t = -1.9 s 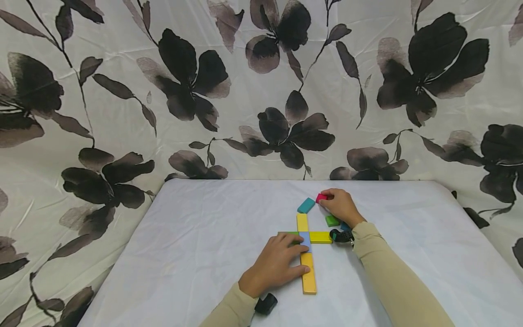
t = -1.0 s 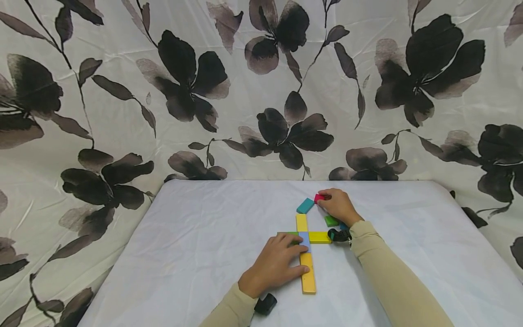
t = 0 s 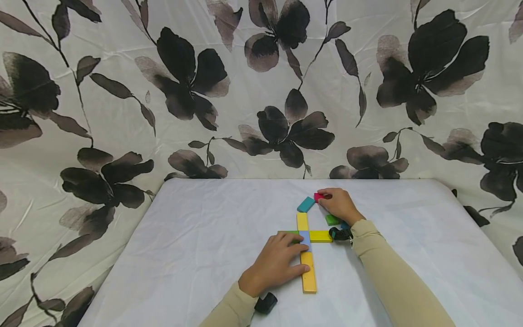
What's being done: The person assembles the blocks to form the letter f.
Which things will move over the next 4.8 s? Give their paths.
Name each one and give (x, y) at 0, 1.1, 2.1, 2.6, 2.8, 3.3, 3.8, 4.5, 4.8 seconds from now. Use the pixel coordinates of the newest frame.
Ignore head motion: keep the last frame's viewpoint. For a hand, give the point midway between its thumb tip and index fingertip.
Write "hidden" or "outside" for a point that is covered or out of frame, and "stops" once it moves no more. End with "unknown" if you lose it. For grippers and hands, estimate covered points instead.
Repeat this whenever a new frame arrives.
right hand: (310, 195) (323, 194) (341, 211) (342, 215) (341, 217) (340, 220) (338, 222) (341, 219) (341, 217)

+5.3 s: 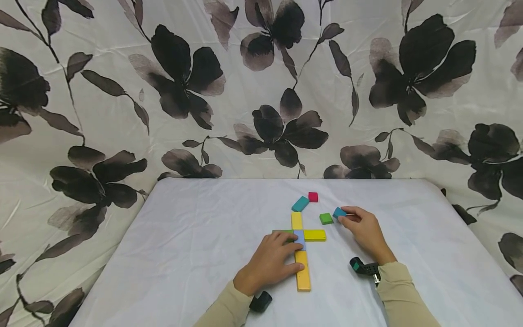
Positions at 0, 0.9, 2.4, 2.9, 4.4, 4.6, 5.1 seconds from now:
small blue block: (339, 213) (332, 206) (325, 198) stops
right hand: (331, 211) (323, 204) (318, 197) stops

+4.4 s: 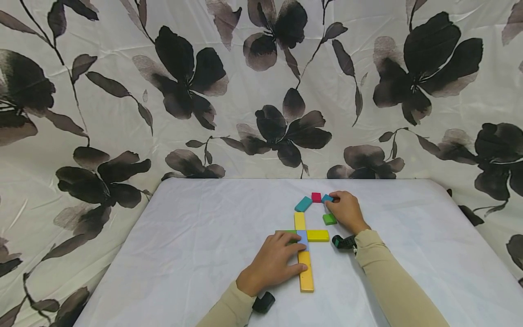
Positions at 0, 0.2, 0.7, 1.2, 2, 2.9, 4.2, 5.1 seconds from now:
right hand: (320, 198) (320, 198) (320, 197) (320, 197) (326, 199) (327, 212) stops

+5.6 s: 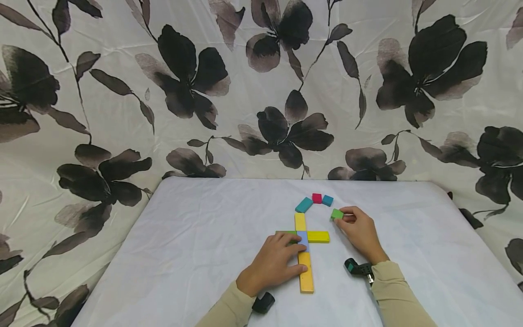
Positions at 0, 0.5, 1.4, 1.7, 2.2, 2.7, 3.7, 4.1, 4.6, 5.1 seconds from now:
small green block: (337, 215) (340, 213) (341, 208) stops
right hand: (329, 214) (332, 211) (333, 206) stops

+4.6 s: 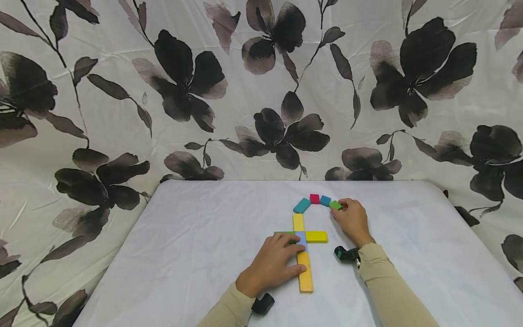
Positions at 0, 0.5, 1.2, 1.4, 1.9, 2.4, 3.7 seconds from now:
right hand: (327, 205) (328, 205) (328, 206) (328, 206) (328, 206) (328, 206) (351, 210)

